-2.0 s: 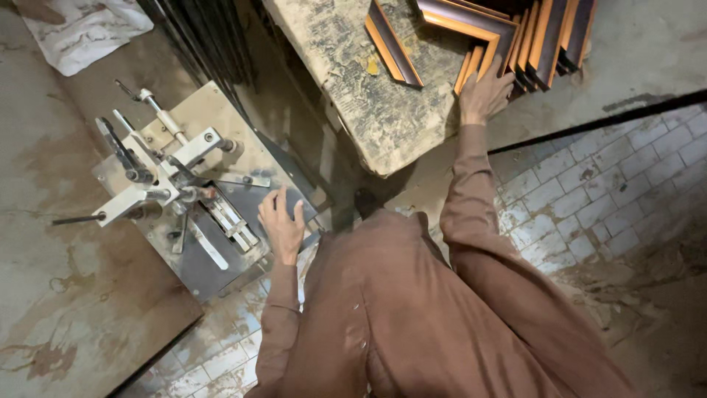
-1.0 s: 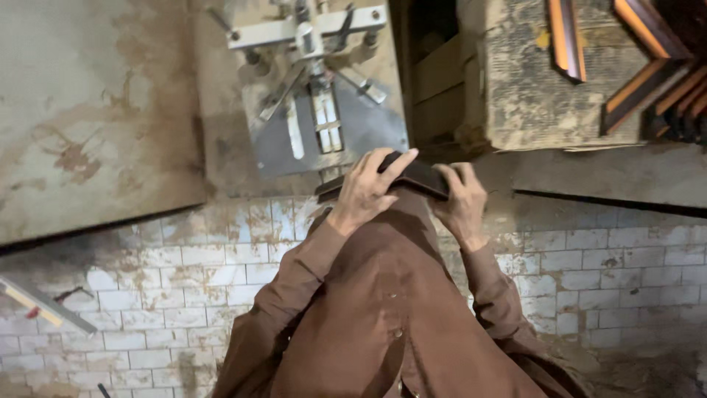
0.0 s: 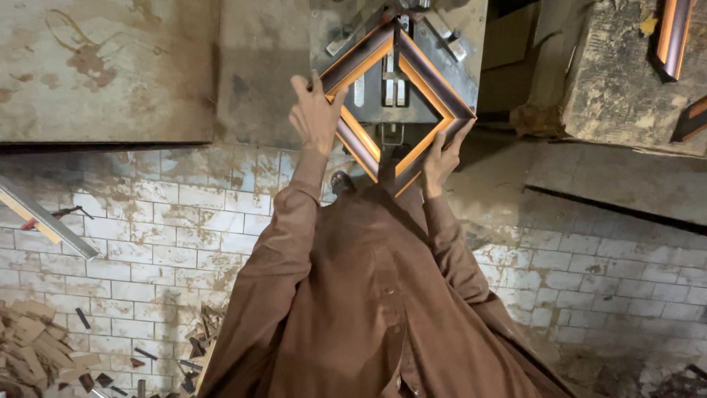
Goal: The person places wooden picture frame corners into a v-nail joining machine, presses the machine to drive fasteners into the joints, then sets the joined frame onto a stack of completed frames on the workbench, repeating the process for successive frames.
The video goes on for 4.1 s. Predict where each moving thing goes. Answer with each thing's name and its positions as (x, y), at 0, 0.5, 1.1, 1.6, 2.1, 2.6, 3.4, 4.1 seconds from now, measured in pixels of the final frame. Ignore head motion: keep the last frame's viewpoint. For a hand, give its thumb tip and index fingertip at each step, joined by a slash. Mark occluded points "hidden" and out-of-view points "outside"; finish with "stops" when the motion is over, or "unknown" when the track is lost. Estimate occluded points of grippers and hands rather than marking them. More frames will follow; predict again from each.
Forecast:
square wooden picture frame: (392, 106) (393, 80) (394, 77) (394, 101) stops
left hand: (345, 93)/(312, 73) (356, 63)/(324, 49) (375, 48)/(359, 5) (376, 71)/(360, 34) (376, 70)/(362, 34) (379, 67)/(363, 39) stops
right hand: (443, 127)/(481, 114) (438, 73)/(479, 56) (406, 45)/(432, 3) (411, 66)/(436, 29) (414, 66)/(436, 32) (414, 67)/(435, 37) (415, 66)/(440, 34) (414, 66)/(437, 38)

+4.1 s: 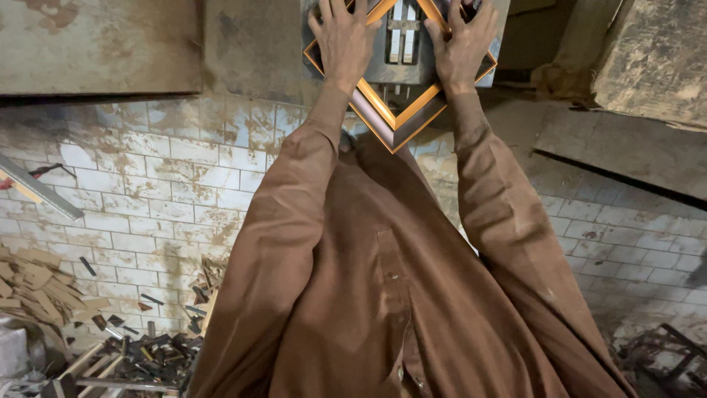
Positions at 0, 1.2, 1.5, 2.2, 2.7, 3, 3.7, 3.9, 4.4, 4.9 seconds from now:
square wooden picture frame: (399, 57) (395, 61) (395, 62) (398, 67) (401, 59) (401, 35) stops
left hand: (380, 15)/outside (374, 26)/outside (374, 29)/outside (375, 42)/(358, 6) (380, 28)/outside outside (358, 12)/(325, 2) (359, 10)/(321, 2) (355, 20)/(323, 7) (356, 24)/(323, 12)
right hand: (423, 15)/outside (419, 29)/outside (417, 35)/(446, 5) (426, 34)/outside (422, 26)/outside outside outside outside outside outside

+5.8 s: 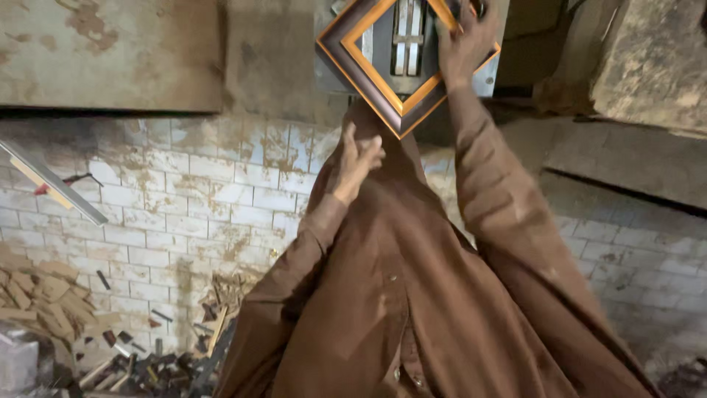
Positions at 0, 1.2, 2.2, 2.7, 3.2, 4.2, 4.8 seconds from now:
square wooden picture frame: (405, 46) (406, 85) (409, 48) (408, 71) (407, 72) stops
left hand: (378, 140)/(350, 123) (359, 101)/(344, 70) (391, 12)/outside (389, 37)/outside (388, 37)/(375, 4) (386, 48)/(372, 9) (384, 51)/(370, 14)
right hand: (432, 10)/outside (450, 97)/(492, 72) (427, 4)/outside (429, 33)/(454, 3) (425, 30)/(455, 12) (425, 44)/(454, 15) (422, 45)/(452, 20)

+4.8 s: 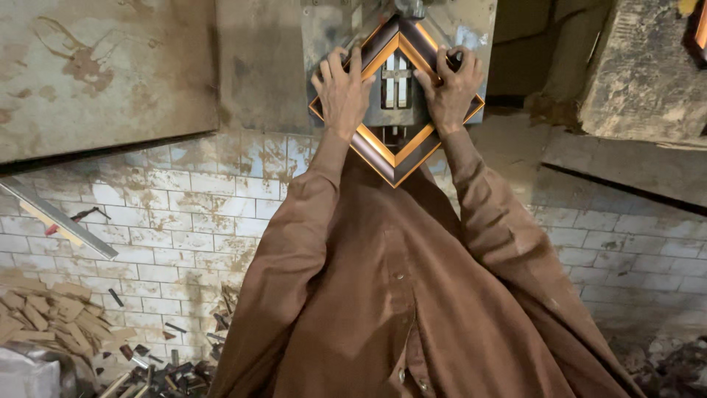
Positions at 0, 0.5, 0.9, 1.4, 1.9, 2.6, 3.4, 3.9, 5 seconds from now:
square wooden picture frame: (397, 102) (398, 78) (398, 78) (398, 83) (399, 79) (399, 78) (392, 121) (572, 92) outside
left hand: (373, 77)/(357, 45) (379, 38)/outside (358, 67)/(324, 38) (356, 66)/(328, 61) (357, 70)/(328, 68) (357, 69)/(327, 66) (374, 168)/(365, 155) (447, 125)/(443, 81) (408, 97)/(398, 80)
right hand: (411, 70)/(438, 45) (413, 32)/outside (412, 35)/(442, 18) (412, 40)/(438, 16) (411, 46)/(438, 19) (409, 49)/(437, 24) (413, 94)/(443, 69) (556, 146)/(564, 106) outside

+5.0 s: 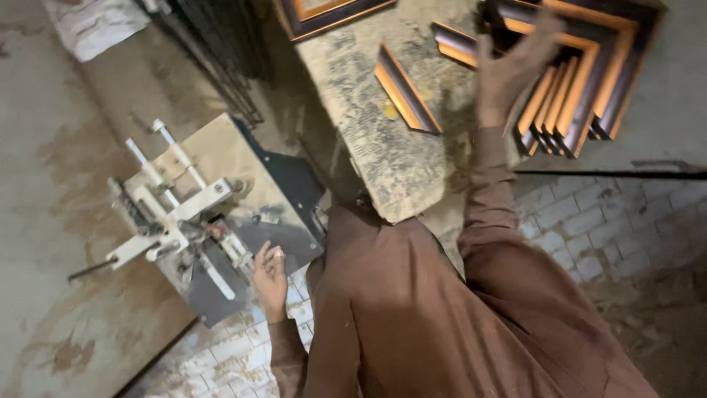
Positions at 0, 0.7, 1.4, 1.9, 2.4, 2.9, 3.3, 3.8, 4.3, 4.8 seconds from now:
L-shaped wooden frame corner: (538, 102) (538, 102) (507, 120) (513, 139) (384, 191) (218, 297) (219, 282) (224, 271) (216, 276) (225, 288)
L-shaped wooden frame corner: (585, 46) (587, 54) (564, 82) (571, 108) (588, 190) (342, 232) (326, 219) (305, 212) (303, 218) (313, 230)
left hand: (279, 254)/(268, 243) (303, 220)/(293, 205) (484, 127)/(526, 92) (500, 133)/(556, 117) (349, 189)/(349, 150) (237, 304)/(190, 302) (224, 276)/(197, 281) (228, 261)/(203, 259) (229, 242)/(199, 230) (242, 256)/(212, 248)
right hand: (485, 43)/outside (563, 92)/(668, 39) (505, 164)/(583, 108) (553, 162)/(583, 131) (552, 188)/(645, 173) (331, 246)/(343, 220) (317, 229)/(322, 208) (288, 218)/(291, 198) (252, 217)/(246, 197) (266, 234)/(262, 215)

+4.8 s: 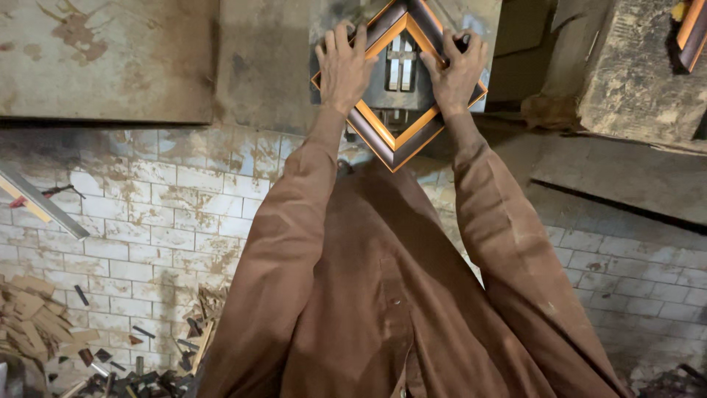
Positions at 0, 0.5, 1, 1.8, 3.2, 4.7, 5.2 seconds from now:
left hand: (380, 58)/(363, 21) (380, 56)/(362, 24) (377, 62)/(361, 28) (379, 63)/(364, 28) (380, 55)/(364, 22) (377, 69)/(360, 36) (381, 54)/(362, 21)
right hand: (419, 55)/(443, 26) (419, 55)/(443, 27) (413, 55)/(456, 19) (421, 57)/(435, 23) (421, 57)/(446, 27) (418, 65)/(445, 37) (419, 55)/(447, 25)

